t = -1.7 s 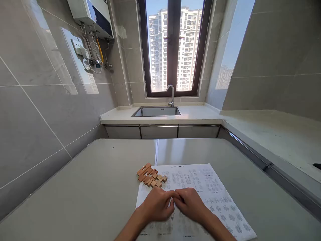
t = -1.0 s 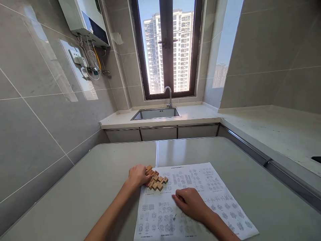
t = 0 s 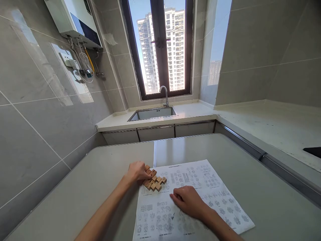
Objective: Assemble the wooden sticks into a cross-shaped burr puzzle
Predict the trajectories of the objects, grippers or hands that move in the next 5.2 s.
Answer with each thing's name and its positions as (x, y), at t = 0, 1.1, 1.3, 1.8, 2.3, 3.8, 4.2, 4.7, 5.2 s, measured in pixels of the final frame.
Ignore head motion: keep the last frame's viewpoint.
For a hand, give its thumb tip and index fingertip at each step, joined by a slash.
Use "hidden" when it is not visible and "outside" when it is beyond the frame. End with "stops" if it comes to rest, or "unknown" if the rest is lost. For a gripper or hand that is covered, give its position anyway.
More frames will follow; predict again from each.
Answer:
bunch of small notched wooden sticks: (155, 183) (155, 183) (157, 182) (163, 180) (152, 175) (146, 177) stops
flat slotted wooden stick: hidden (176, 173) (181, 175) (192, 178) (190, 180) (191, 173) (184, 178) (185, 176) (177, 183)
flat slotted wooden stick: (147, 168) (172, 166) (182, 170) (186, 174) (184, 177) (186, 176) (176, 179) (169, 179) (171, 177)
flat slotted wooden stick: hidden (174, 181) (183, 182) (184, 184) (182, 189) (180, 196) (174, 200) stops
left hand: (150, 176)/(143, 176) (174, 173)/(167, 173) (182, 176)/(176, 179) (170, 184)/(171, 172) (154, 176)/(155, 171) (176, 188)/(173, 192) (179, 190)/(177, 196) (175, 182)/(175, 183) (172, 180)/(174, 185)
right hand: (173, 194)/(181, 203) (183, 178)/(177, 163) (186, 169)/(180, 169) (186, 168)/(185, 171) (184, 170)/(182, 174) (185, 169)/(186, 178) (178, 177)/(179, 187) (182, 173)/(175, 173) (179, 178)/(179, 187)

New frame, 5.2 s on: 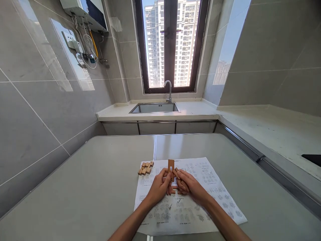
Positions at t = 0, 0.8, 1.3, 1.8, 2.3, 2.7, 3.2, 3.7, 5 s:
flat slotted wooden stick: (177, 175) (175, 176) (174, 173) (173, 174) (174, 174) (173, 172) (172, 171) (173, 170) (176, 167)
left hand: (172, 172)/(173, 178) (173, 179)/(176, 165) (168, 174)/(171, 161) (169, 176)/(172, 163) (169, 175)/(170, 163) (168, 175)/(171, 164) (171, 178)/(173, 171) stops

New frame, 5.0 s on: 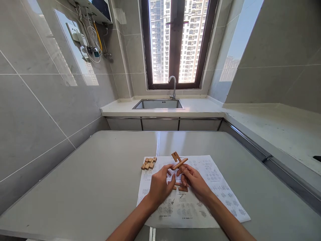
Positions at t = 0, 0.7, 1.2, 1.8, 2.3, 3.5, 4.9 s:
flat slotted wooden stick: (179, 163) (187, 159) (181, 163) (176, 168) (175, 167) (177, 169) (198, 161)
flat slotted wooden stick: (180, 164) (187, 159) (182, 163) (178, 167) (178, 168) (178, 175) (200, 159)
flat slotted wooden stick: (178, 187) (179, 184) (171, 166) (175, 173) (177, 172) (177, 172) (198, 159)
left hand: (173, 175)/(174, 167) (181, 185)/(176, 186) (166, 163)/(169, 169) (171, 168)/(172, 171) (171, 167)/(172, 170) (172, 168)/(171, 173) (175, 170)/(175, 172)
right hand: (182, 167)/(177, 170) (188, 162)/(184, 164) (184, 166)/(183, 171) (180, 171)/(181, 178) (181, 175)/(182, 181) (180, 179)/(179, 184) (196, 159)/(196, 162)

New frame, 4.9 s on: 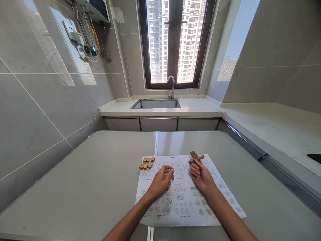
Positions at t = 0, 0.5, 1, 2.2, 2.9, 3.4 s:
bunch of small notched wooden sticks: (147, 163) (147, 163) (147, 163) (147, 163) (149, 160) (158, 164)
flat slotted wooden stick: (196, 160) (206, 160) stops
flat slotted wooden stick: (198, 159) (208, 158) stops
flat slotted wooden stick: (196, 158) (206, 158) stops
left hand: (173, 170)/(173, 171) (174, 171)/(175, 175) (175, 173)/(174, 179) (175, 173)/(174, 180) (154, 163)/(153, 158) (157, 170)/(162, 162)
right hand: (194, 158)/(194, 162) (200, 157)/(199, 160) (173, 175)/(174, 181) stops

